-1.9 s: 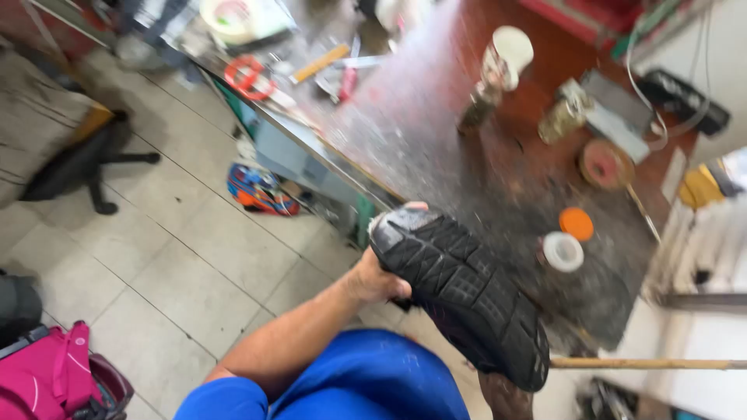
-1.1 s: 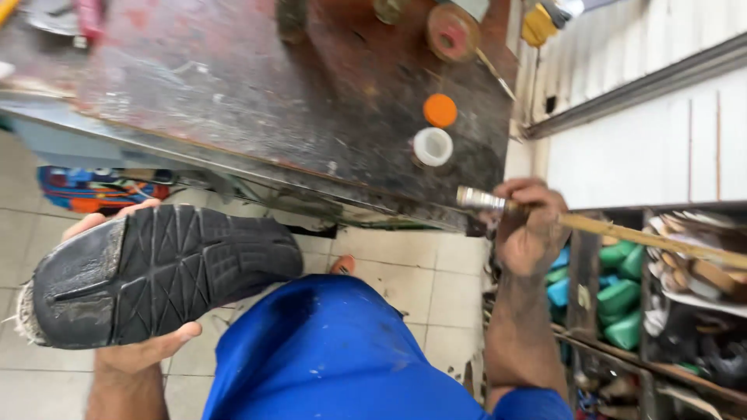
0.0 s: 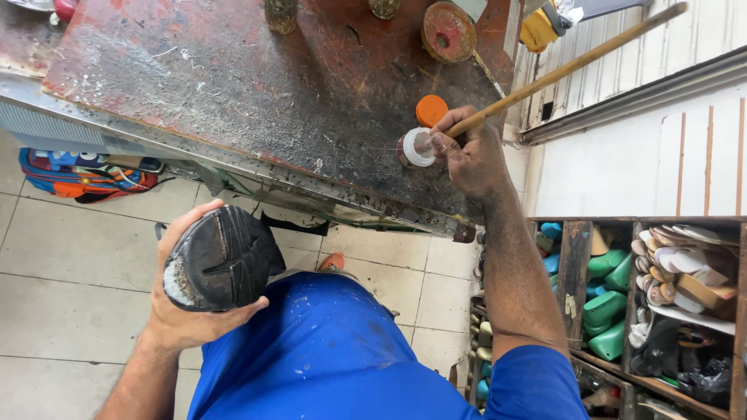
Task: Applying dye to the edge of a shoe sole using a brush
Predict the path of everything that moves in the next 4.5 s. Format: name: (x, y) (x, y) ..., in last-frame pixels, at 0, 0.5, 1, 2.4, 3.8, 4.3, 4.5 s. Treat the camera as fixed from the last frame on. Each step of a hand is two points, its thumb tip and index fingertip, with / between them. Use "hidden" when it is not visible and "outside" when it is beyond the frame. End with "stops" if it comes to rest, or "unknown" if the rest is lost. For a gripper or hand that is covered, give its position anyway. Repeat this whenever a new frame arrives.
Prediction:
black sneaker: (222, 259) (257, 273) (276, 292) (233, 356) (218, 376) (225, 365) (224, 361)
long wooden paintbrush: (549, 79) (539, 120) (452, 238) (396, 338) (387, 306) (400, 320) (369, 293)
left hand: (262, 303)/(198, 214) (299, 309)/(239, 231) (307, 304)/(251, 251) (266, 376)/(217, 313) (274, 373)/(224, 333) (270, 378)/(220, 319) (266, 374)/(217, 318)
right hand: (438, 133)/(441, 130) (475, 123)/(479, 126) (403, 263)/(407, 241) (291, 380)/(306, 355) (312, 370)/(323, 339) (310, 384)/(328, 364) (293, 357)/(310, 324)

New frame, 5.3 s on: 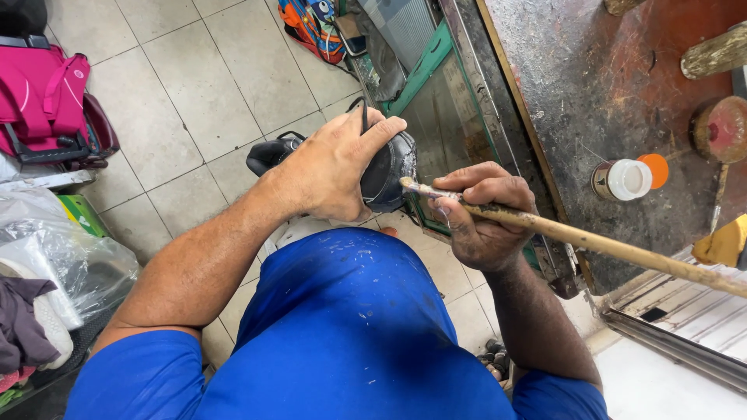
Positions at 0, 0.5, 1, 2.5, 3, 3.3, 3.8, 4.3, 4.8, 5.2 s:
black sneaker: (371, 169) (375, 165) (374, 157) (367, 156) (363, 158) (361, 161) (378, 170) (380, 170) (388, 158) (398, 156)
long wooden paintbrush: (572, 236) (566, 278) (574, 201) (581, 177) (577, 184) (571, 194) (582, 156) (628, 216) outside outside
left hand: (360, 215)/(399, 125) (365, 222)/(400, 116) (375, 207)/(399, 105) (381, 198)/(404, 121) (372, 200)/(407, 123) (364, 210)/(407, 125) (400, 213)/(410, 126) (387, 214)/(403, 127) (386, 214)/(401, 111) (395, 211)/(416, 112)
right hand: (441, 199)/(470, 198) (427, 218)/(447, 222) (453, 188)/(487, 185) (460, 165)/(488, 163) (450, 183)/(478, 180) (438, 196)/(465, 193) (456, 164)/(481, 159) (441, 223)/(444, 216) (659, 182)/(667, 180) (662, 172)/(680, 174)

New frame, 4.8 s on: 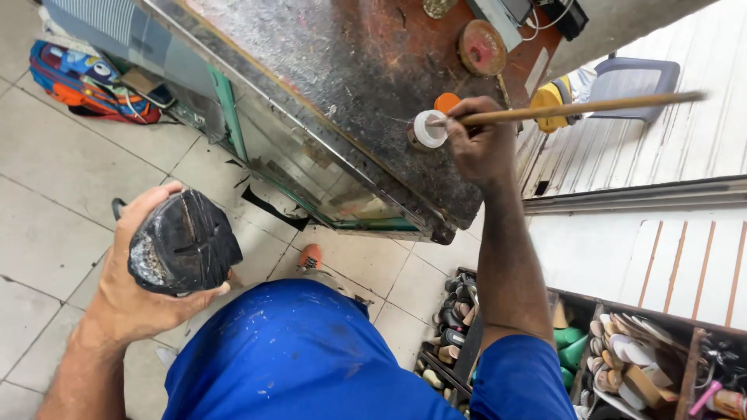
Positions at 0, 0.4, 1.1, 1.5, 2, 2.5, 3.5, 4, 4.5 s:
black sneaker: (184, 243) (199, 232) (204, 228) (205, 237) (186, 242) (175, 249) (173, 254) (164, 266) (150, 247)
long wooden paintbrush: (563, 110) (554, 66) (501, 155) (362, 170) (341, 186) (321, 182) (319, 203) (343, 240) (337, 249)
left hand: (223, 293)/(164, 192) (235, 281)/(188, 182) (246, 267)/(196, 177) (248, 279)/(198, 180) (230, 282)/(168, 187) (215, 289)/(160, 193) (192, 313)/(167, 199) (195, 322)/(173, 192) (204, 302)/(125, 173)
right hand: (450, 122)/(452, 119) (450, 111)/(461, 107) (474, 130)/(462, 133) (269, 226)/(285, 200) (240, 236)/(268, 215) (223, 220)/(253, 205) (221, 257)/(244, 240) (218, 287)/(240, 269) (182, 301)/(220, 286)

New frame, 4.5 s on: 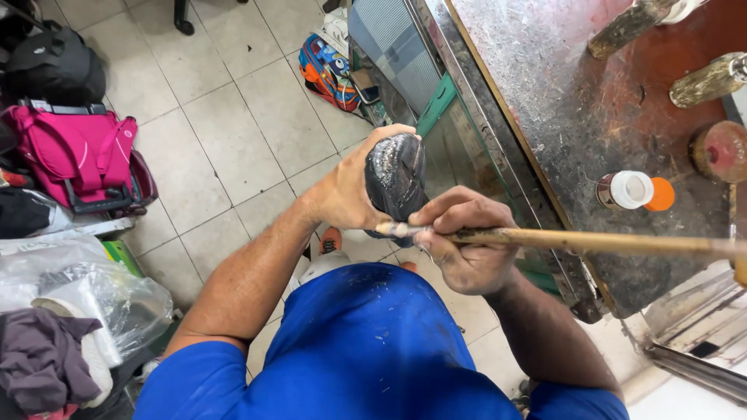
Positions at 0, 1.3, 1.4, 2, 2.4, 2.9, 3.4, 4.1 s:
black sneaker: (394, 181) (394, 198) (394, 198) (386, 193) (385, 195) (388, 190) stops
long wooden paintbrush: (560, 239) (507, 275) (560, 217) (558, 220) (560, 191) (519, 228) (561, 189) (558, 219)
left hand: (401, 237)/(411, 126) (414, 246)/(402, 159) (414, 247)/(401, 160) (414, 229)/(403, 157) (415, 231)/(404, 158) (408, 223)/(404, 157) (410, 231)/(399, 151) (410, 240)/(397, 148)
right hand: (422, 220)/(446, 225) (422, 206)/(448, 213) (426, 209)/(456, 207) (436, 191)/(458, 194) (440, 192)/(461, 189) (436, 195)/(455, 199) (451, 183)/(464, 185) (439, 174)/(457, 175)

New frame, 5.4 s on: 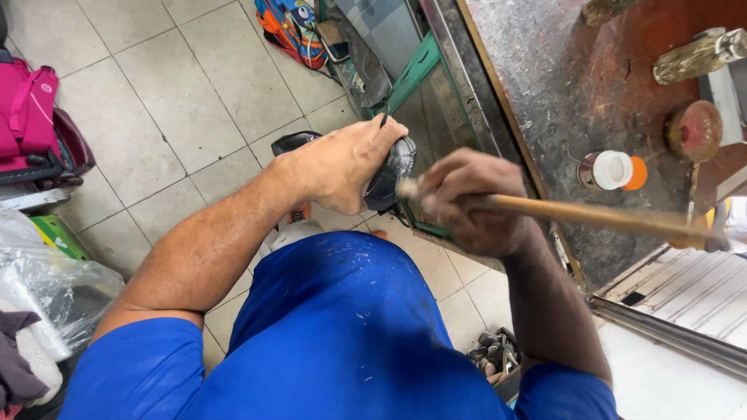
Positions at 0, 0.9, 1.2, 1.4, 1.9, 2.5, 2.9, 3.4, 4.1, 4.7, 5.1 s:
black sneaker: (376, 169) (392, 161) (414, 177) (424, 181) (418, 231) (348, 258) (301, 275) (313, 272) (347, 283) (347, 273) (340, 270)
long wooden paintbrush: (558, 211) (736, 188) outside outside (741, 208) (527, 152) (420, 152) (415, 164) (454, 173) (419, 189) (412, 206)
left hand: (359, 215)/(396, 137) (370, 117)/(395, 122) (401, 123)/(416, 126) (414, 119)/(432, 120) (401, 174)/(414, 166) (340, 187)/(361, 206) (278, 210)/(306, 225) (265, 217)/(299, 220) (296, 248)/(332, 223) (303, 227)/(334, 219) (297, 221)/(326, 221)
right hand: (424, 199)/(442, 201) (627, 166)/(635, 171) (643, 161)/(647, 162) (685, 163)/(689, 164) (705, 171)/(684, 178) (399, 174)/(425, 157) (307, 200)/(329, 188) (291, 233)/(319, 216) (360, 264)/(374, 239) (336, 264)/(350, 246) (349, 299)/(360, 282)

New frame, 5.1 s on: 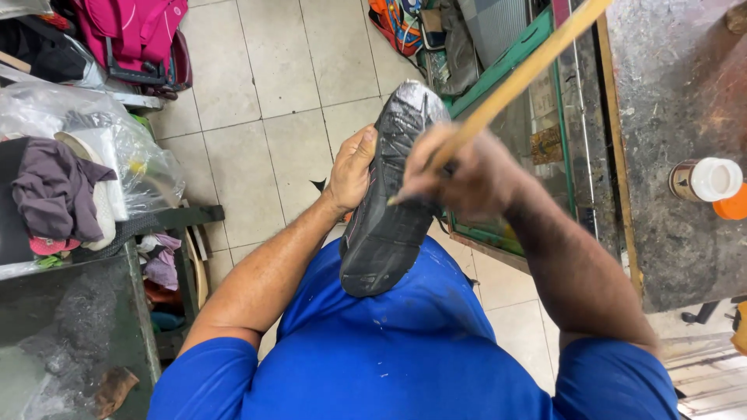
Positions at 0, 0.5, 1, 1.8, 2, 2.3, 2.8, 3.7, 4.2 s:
black sneaker: (391, 192) (390, 196) (395, 192) (377, 180) (375, 183) (408, 181) (453, 205) (542, 200) (513, 180)
long wooden paintbrush: (504, 93) (585, 123) (595, 113) (641, 191) outside outside outside outside (701, 226)
left hand: (368, 128)/(393, 141) (363, 125)/(393, 140) (362, 128)/(389, 143) (347, 138)/(362, 125) (358, 134)/(385, 144) (401, 123)/(427, 132) (443, 149)/(463, 150) (546, 145)/(562, 139) (503, 126)/(513, 138)
right hand: (408, 181)/(423, 168) (447, 148)/(460, 171) (431, 118)/(456, 114) (467, 224)/(466, 217) (741, 199)/(742, 195) outside (745, 180)/outside outside (562, 209)/(584, 204)

